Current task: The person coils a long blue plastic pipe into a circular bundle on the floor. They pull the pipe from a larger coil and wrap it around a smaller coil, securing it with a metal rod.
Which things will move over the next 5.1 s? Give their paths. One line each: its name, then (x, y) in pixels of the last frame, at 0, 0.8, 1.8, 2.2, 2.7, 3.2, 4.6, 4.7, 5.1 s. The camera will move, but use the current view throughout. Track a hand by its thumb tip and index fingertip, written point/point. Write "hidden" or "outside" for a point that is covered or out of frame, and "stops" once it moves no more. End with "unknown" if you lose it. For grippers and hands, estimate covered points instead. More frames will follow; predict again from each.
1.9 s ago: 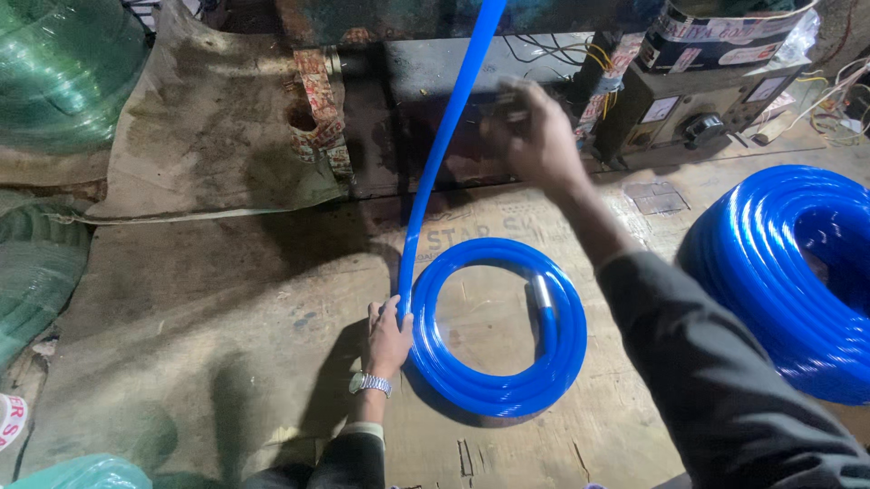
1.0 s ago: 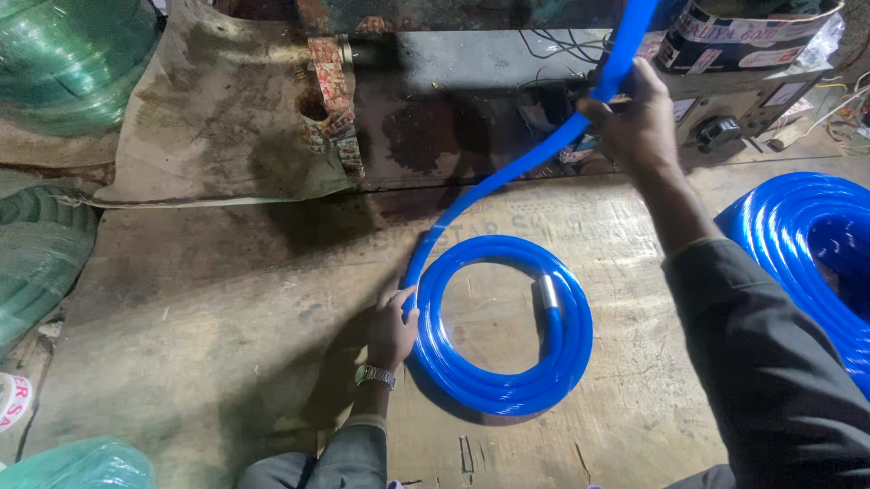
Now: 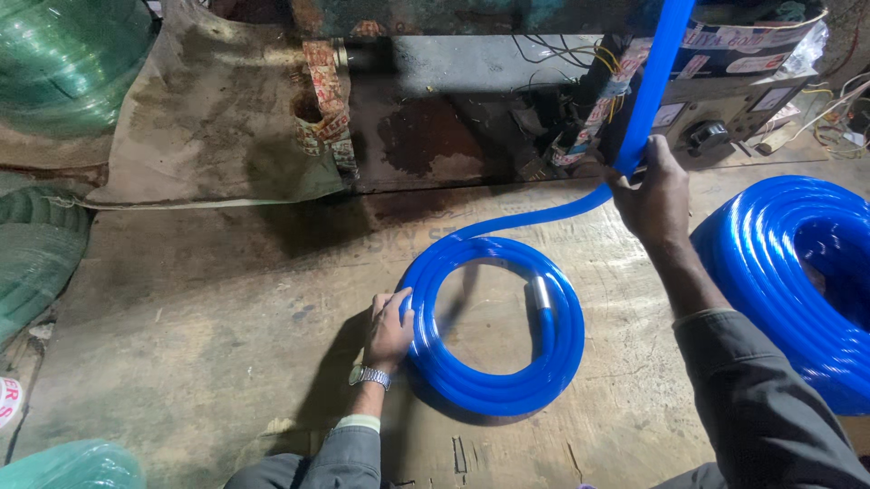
blue plastic pipe with metal end: (489, 247) (488, 245) (489, 243) (489, 243) (490, 243) (489, 244) (503, 247) stops
left hand: (409, 310)/(409, 288) (411, 312)/(414, 292) (411, 312)/(413, 292) (409, 312)/(413, 291) (408, 311)/(412, 289) (407, 310)/(411, 288) (411, 323)/(407, 299) (411, 326)/(408, 302) (411, 327)/(410, 307)
right hand: (608, 170)/(634, 155) (601, 200)/(624, 186) (587, 229)/(607, 212) (597, 239)/(615, 226) (594, 255)/(611, 240) (592, 265)/(606, 250) (637, 282)/(657, 262) (634, 291)/(656, 272) (629, 321)/(653, 305)

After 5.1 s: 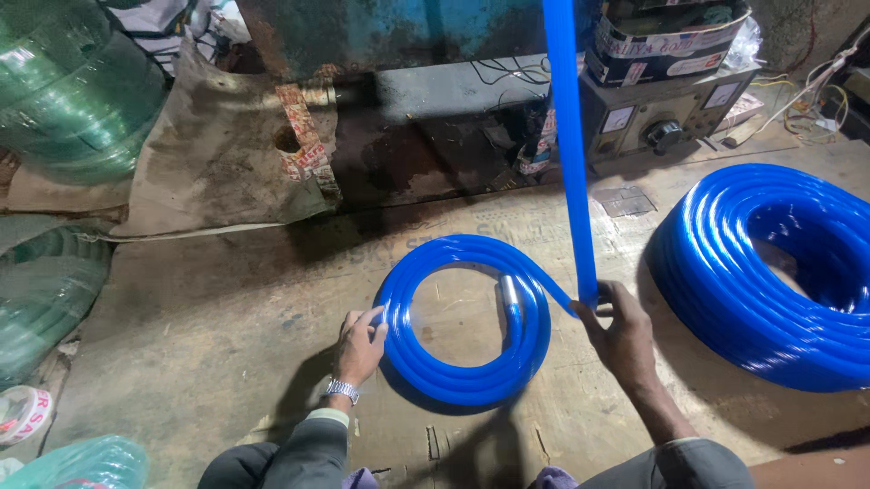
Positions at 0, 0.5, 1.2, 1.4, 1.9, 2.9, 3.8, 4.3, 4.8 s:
blue plastic pipe with metal end: (461, 250) (476, 254) (510, 275) (499, 267) (489, 268) (490, 282) (482, 271) (473, 265) (478, 262)
left hand: (384, 324)/(383, 308) (466, 256)/(469, 245) (535, 258)/(530, 233) (512, 280)/(511, 270) (504, 312)/(517, 293) (491, 377)/(506, 352) (478, 391)/(495, 375) (469, 391)/(486, 374) (465, 386)/(473, 380)
right hand: (567, 301)/(587, 285) (549, 335)/(563, 316) (540, 353)/(548, 333) (554, 357)/(553, 333) (579, 355)/(561, 331) (566, 360)/(581, 342) (559, 364)/(581, 349) (558, 359)/(577, 351) (572, 345)/(586, 330)

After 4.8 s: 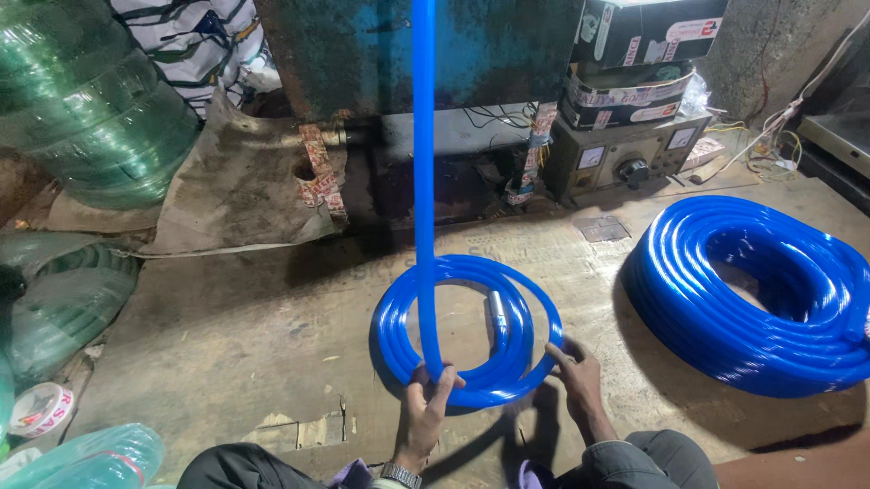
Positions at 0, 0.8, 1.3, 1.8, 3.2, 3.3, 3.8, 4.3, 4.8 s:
blue plastic pipe with metal end: (462, 269) (459, 269) (455, 269) (454, 270) (446, 272) stops
left hand: (448, 368)/(455, 367) (431, 368)/(435, 365) (422, 375)/(421, 365) (398, 340)/(387, 356) (375, 347)/(371, 354) (375, 347)/(367, 348) (379, 354)/(352, 322) (379, 356)/(367, 318) (378, 357)/(361, 321)
right hand: (544, 343)/(559, 334) (524, 363)/(549, 347) (514, 371)/(539, 349) (509, 379)/(535, 350) (505, 390)/(533, 355) (505, 389)/(534, 356) (489, 432)/(476, 408) (488, 432)/(473, 407) (484, 439)/(468, 409)

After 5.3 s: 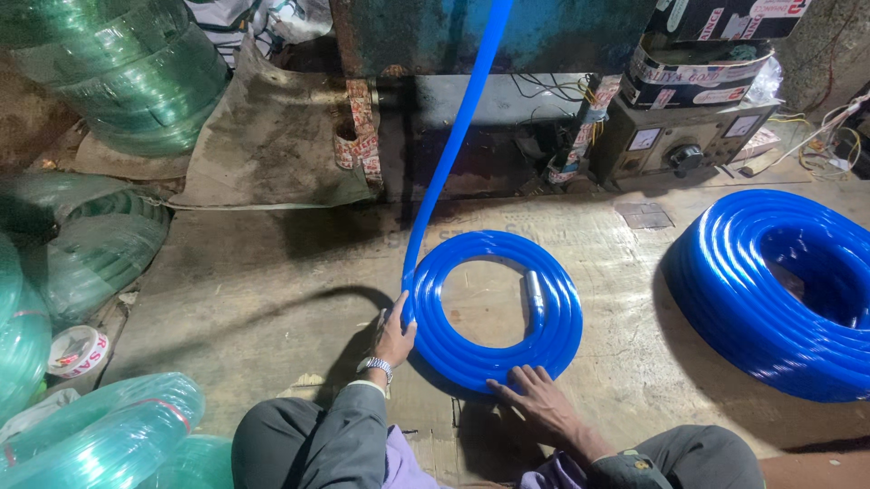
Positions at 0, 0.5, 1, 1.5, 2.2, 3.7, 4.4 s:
blue plastic pipe with metal end: (491, 244) (493, 244) (493, 243) (494, 243) (487, 242) (468, 236) (471, 237)
right hand: (502, 407)/(487, 379) (503, 405)/(482, 382) (501, 398)/(477, 377) (500, 399)/(476, 376) (493, 299)/(489, 275) (547, 122)/(563, 112) (573, 154)/(576, 143)

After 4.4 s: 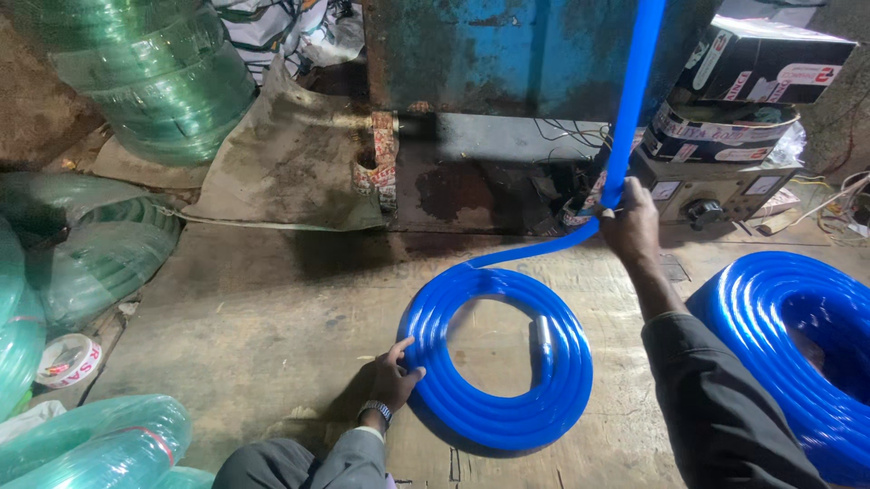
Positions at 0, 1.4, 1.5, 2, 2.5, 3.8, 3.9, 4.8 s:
right hand: (605, 207)/(610, 197) (595, 251)/(609, 236) (595, 253)/(608, 238) (589, 267)/(603, 246) (589, 276)/(600, 255) (595, 290)/(607, 286) (597, 284)/(607, 279) (617, 319)/(624, 302)

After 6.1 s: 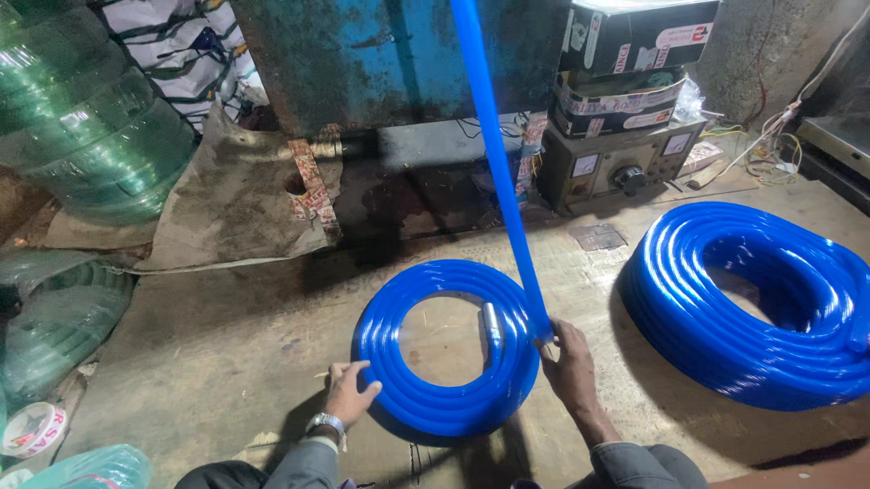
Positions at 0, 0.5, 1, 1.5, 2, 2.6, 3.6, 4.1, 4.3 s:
blue plastic pipe with metal end: (447, 277) (455, 278) (469, 280) (463, 279) (459, 281) (462, 281) (454, 280) stops
left hand: (379, 383)/(368, 362) (438, 249)/(436, 234) (475, 218)/(473, 207) (444, 264)/(455, 255) (443, 304)/(465, 296) (455, 327)/(479, 333) (451, 353)/(470, 366) (438, 363)/(461, 375) (432, 363)/(455, 377)
right hand: (534, 343)/(544, 319) (522, 355)/(527, 327) (518, 360)/(519, 339) (530, 370)/(536, 343) (555, 356)/(540, 345) (537, 365)/(546, 350) (534, 373)/(551, 347) (527, 380)/(552, 351) (532, 380)/(553, 352)

